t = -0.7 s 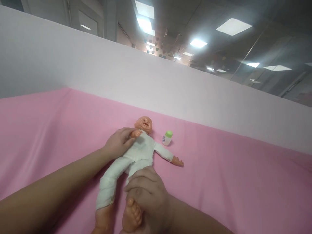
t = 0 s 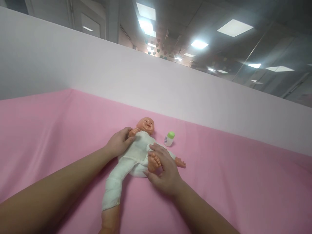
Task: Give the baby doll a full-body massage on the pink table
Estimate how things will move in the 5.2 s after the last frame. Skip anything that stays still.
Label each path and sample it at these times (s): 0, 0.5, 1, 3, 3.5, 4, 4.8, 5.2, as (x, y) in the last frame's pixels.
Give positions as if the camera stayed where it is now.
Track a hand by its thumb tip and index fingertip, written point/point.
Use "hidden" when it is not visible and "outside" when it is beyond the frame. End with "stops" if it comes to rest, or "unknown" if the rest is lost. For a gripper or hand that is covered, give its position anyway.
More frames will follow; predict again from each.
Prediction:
baby doll in white outfit: (138, 150) (138, 150) (139, 149) (136, 146) (138, 149) (144, 155) (147, 156) (146, 151)
left hand: (134, 138)/(133, 133) (109, 127)/(105, 124) (128, 134)/(127, 129) unknown
right hand: (145, 173)/(148, 154) outside/(131, 218) (154, 160)/(155, 164) (158, 152)/(159, 147) (162, 155)/(159, 147) (165, 155)/(162, 151) (153, 156)/(152, 149) (148, 165)/(150, 146)

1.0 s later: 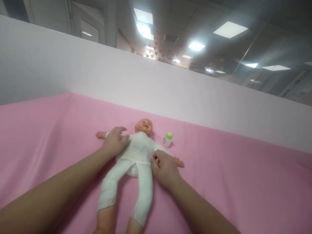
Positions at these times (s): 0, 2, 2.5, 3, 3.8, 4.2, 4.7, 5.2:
baby doll in white outfit: (137, 150) (134, 147) (136, 150) (143, 156) (145, 156) (144, 151) (142, 149) (143, 148)
right hand: (152, 161)/(153, 164) (155, 152)/(157, 148) (161, 156)/(158, 147) (164, 155)/(161, 152) (151, 156)/(150, 149) (146, 165)/(148, 147) (142, 166)/(147, 145) (144, 170)/(146, 172)

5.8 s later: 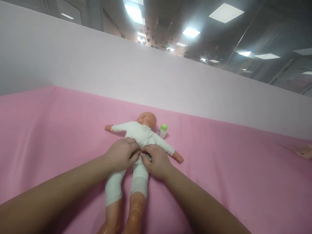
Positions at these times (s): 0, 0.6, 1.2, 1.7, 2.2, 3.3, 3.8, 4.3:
baby doll in white outfit: (138, 142) (138, 142) (139, 145) (139, 146) (137, 152) stops
left hand: (138, 153)/(139, 154) (140, 151)/(147, 148) (137, 150)/(137, 132) (137, 153)/(141, 147) (140, 149)/(141, 147) (139, 151)/(143, 137) (141, 153)/(140, 137) (131, 136)/(120, 147)
right hand: (142, 155)/(140, 157) (148, 150)/(145, 147) (148, 151)/(143, 148) (143, 153)/(139, 145) (144, 151)/(142, 142) (141, 154)/(142, 138) (141, 154)/(141, 139) (146, 147)/(149, 136)

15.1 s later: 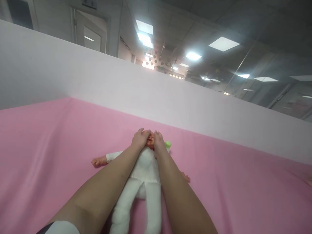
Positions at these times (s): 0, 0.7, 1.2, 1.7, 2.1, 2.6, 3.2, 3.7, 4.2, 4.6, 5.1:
baby doll in white outfit: (145, 169) (139, 176) (138, 170) stops
left hand: (149, 133)/(144, 130) (143, 137)/(141, 132) (143, 140)/(141, 134) (146, 139)/(142, 134) (145, 138)/(143, 135) (141, 138)/(142, 134) (145, 140)/(143, 134) (144, 138)/(143, 134) (142, 138)/(142, 134) (146, 140)/(143, 135) (145, 140)/(143, 136)
right hand: (155, 132)/(157, 132) (149, 139)/(153, 135) (150, 142)/(152, 136) (148, 143)/(152, 138) (150, 141)/(152, 139) (152, 142)/(152, 137) (150, 143)/(153, 138) (152, 139)/(152, 138) (152, 143)/(152, 138) (149, 144)/(153, 138) (147, 141)/(153, 139)

